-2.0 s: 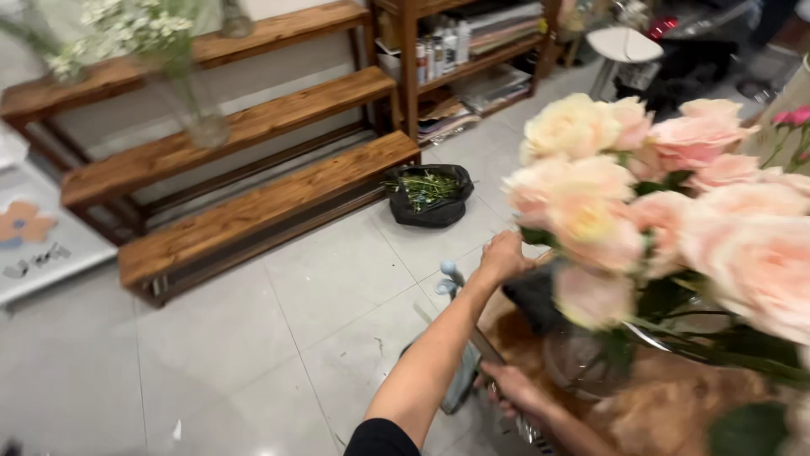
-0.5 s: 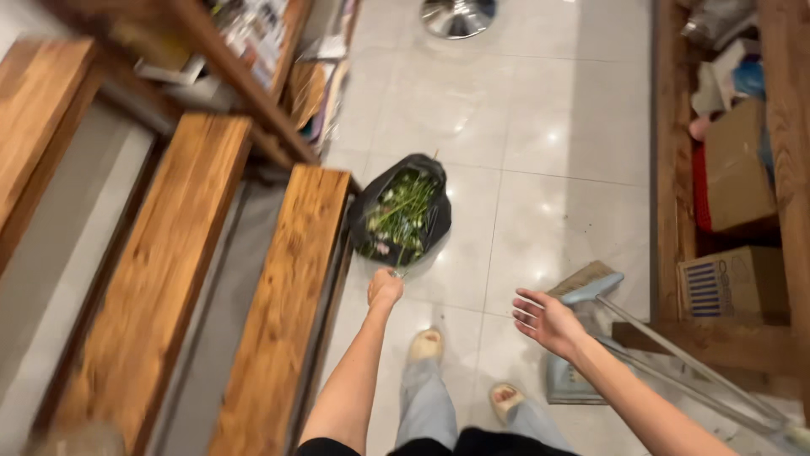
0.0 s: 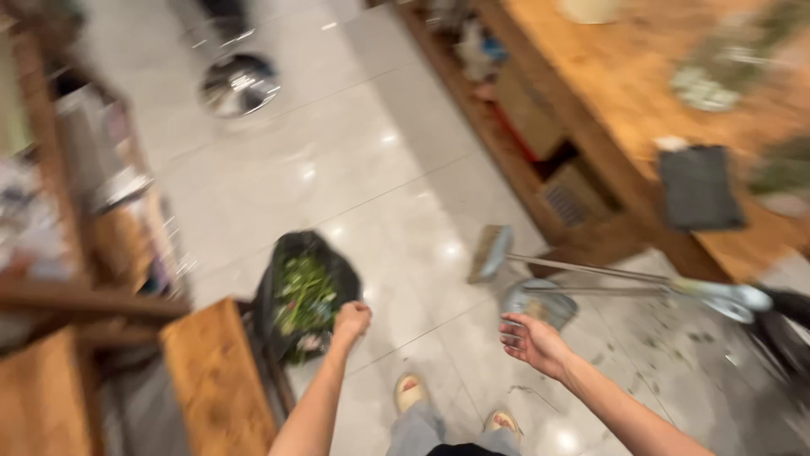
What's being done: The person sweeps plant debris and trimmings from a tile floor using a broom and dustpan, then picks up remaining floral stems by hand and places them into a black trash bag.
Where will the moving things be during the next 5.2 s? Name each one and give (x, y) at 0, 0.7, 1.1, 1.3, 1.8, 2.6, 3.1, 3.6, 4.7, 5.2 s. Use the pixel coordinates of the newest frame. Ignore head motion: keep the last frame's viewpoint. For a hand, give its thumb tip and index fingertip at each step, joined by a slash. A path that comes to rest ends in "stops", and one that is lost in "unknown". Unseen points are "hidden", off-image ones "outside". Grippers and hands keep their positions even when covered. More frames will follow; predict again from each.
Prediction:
broom with light blue grip and head: (601, 270) (633, 268) (615, 265) (629, 269) (663, 288) (675, 364) (775, 373) (762, 345) outside outside
light blue long-handled dustpan: (552, 301) (666, 327) (636, 328) (647, 330) (677, 346) outside (701, 449) (701, 449) (701, 449) hidden
left hand: (365, 309)/(370, 307) (700, 275)/(661, 278) (641, 296)/(625, 292) (640, 296)/(632, 294) (639, 299)/(636, 299) (674, 370)/(661, 366) (737, 391)/(720, 372) (692, 344)/(689, 321) outside outside
right hand: (513, 316)/(502, 315) (746, 303)/(740, 289) (686, 308)/(677, 313) (704, 311)/(693, 316) outside outside (734, 361)/(715, 353) (677, 318)/(682, 333) outside outside

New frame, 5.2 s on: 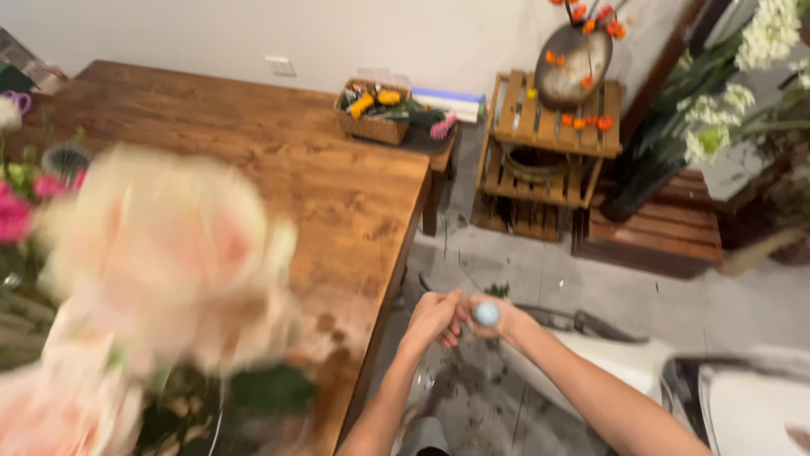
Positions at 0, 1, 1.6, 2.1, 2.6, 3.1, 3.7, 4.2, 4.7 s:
broom with light blue grip and head: (478, 310) (450, 161) (359, 124) (289, 104) (240, 123) (222, 141) (277, 142) (246, 134) (291, 144)
left hand: (459, 292)/(463, 316) (315, 131)/(323, 134) (277, 146)/(278, 151) (229, 123)/(233, 126) (184, 93)/(169, 96) (169, 99)/(168, 101) (188, 113)/(163, 105) (188, 106)/(162, 100) (187, 101)/(179, 103)
right hand: (458, 304)/(456, 303) (444, 164)/(450, 160) (380, 124)/(385, 124) (308, 103)/(310, 106) (255, 123)/(258, 129) (233, 144)/(236, 148) (294, 140)/(296, 146) (261, 135)/(260, 138) (306, 138)/(308, 144)

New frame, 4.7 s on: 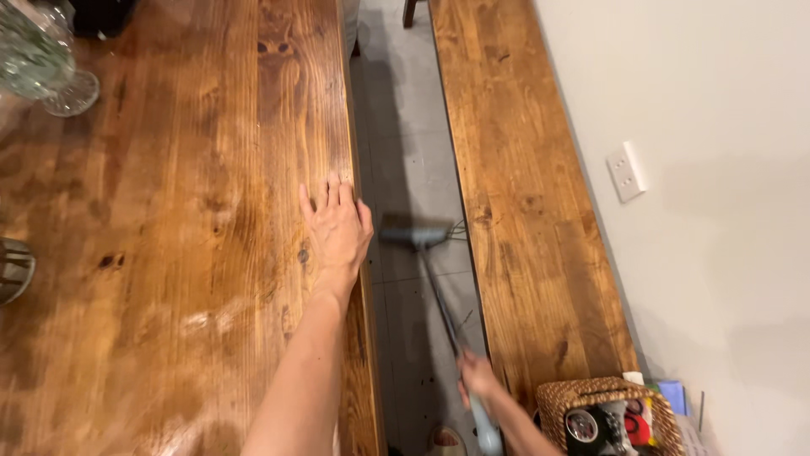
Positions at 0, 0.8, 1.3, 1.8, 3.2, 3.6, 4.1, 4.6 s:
broom with light blue grip and head: (447, 323) (412, 299) outside (491, 453) outside (463, 442) outside outside
left hand: (358, 203)/(347, 190) (327, 276)/(329, 278) (358, 370)/(367, 375) (362, 398)/(335, 373) outside outside/(357, 446) outside/(351, 455) outside/(359, 444)
right hand: (463, 358)/(463, 349) (424, 330)/(422, 329) outside outside outside outside outside outside

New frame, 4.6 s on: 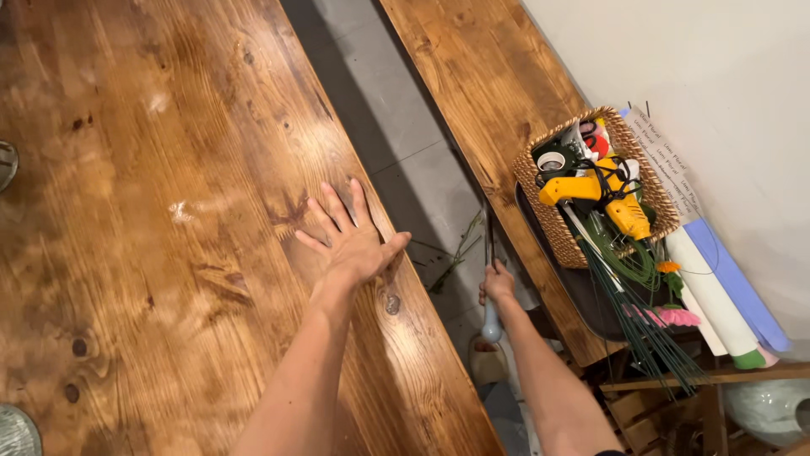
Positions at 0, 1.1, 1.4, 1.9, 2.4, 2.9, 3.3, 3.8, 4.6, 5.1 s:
broom with light blue grip and head: (490, 253) (519, 341) (475, 316) (523, 345) (532, 323) (528, 354) (572, 350) (555, 372) (612, 441) (549, 370)
left hand: (408, 240)/(354, 184) (406, 248)/(354, 196) (401, 246)/(351, 193) (402, 246)/(352, 193) (400, 247)/(352, 195) (407, 243)/(358, 192) (406, 244)/(357, 192) (407, 246)/(355, 195) (421, 248)/(397, 212) (566, 424)/(568, 406)
right hand: (487, 268)/(492, 263) (551, 399)/(542, 380) (509, 355)/(503, 342) (586, 394)/(569, 377) (599, 389)/(583, 365) (594, 415)/(575, 393) (648, 435)/(631, 406) outside/(608, 431) outside (578, 423)/(573, 404)

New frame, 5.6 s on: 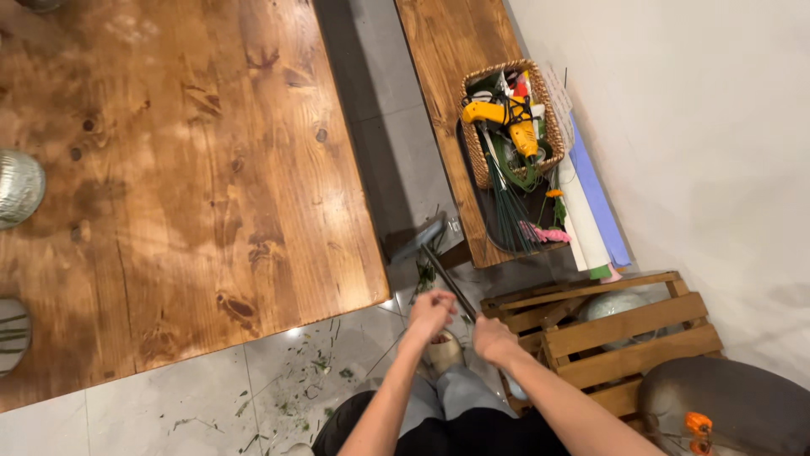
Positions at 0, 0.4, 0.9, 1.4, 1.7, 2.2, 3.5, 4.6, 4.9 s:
broom with light blue grip and head: (456, 291) (459, 358) (444, 280) (444, 247) (468, 248) (442, 318) (425, 294) (424, 284) (400, 304)
left hand: (448, 301)/(454, 299) (415, 354)/(426, 352) (397, 358)/(405, 355) (357, 391)/(365, 388) (366, 385)/(375, 381) (382, 353)/(389, 351) (430, 315)/(420, 305) (418, 315)/(411, 304) (393, 342)/(390, 328)
right hand: (478, 335)/(478, 321) (499, 395)/(488, 382) (473, 329)/(469, 304) (472, 279)/(474, 270) (485, 277)/(487, 271) (457, 341)/(461, 347) (441, 361)/(415, 377) (415, 336)/(395, 355) (459, 368)/(449, 383)

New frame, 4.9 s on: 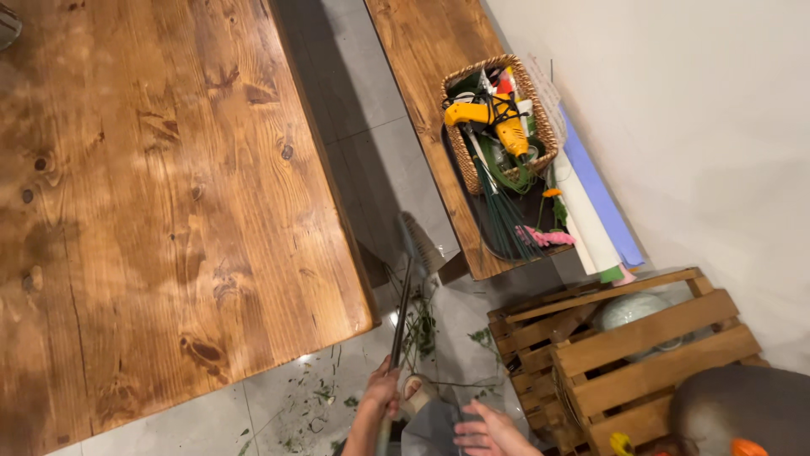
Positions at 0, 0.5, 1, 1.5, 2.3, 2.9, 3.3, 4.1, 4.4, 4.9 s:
broom with light blue grip and head: (400, 327) (400, 394) (421, 431) outside outside outside (430, 430) outside outside outside
left hand: (396, 371)/(391, 354) outside/(389, 455) outside outside outside outside outside outside outside outside
right hand: (471, 395)/(461, 413) (521, 455)/outside outside outside outside outside outside outside outside outside

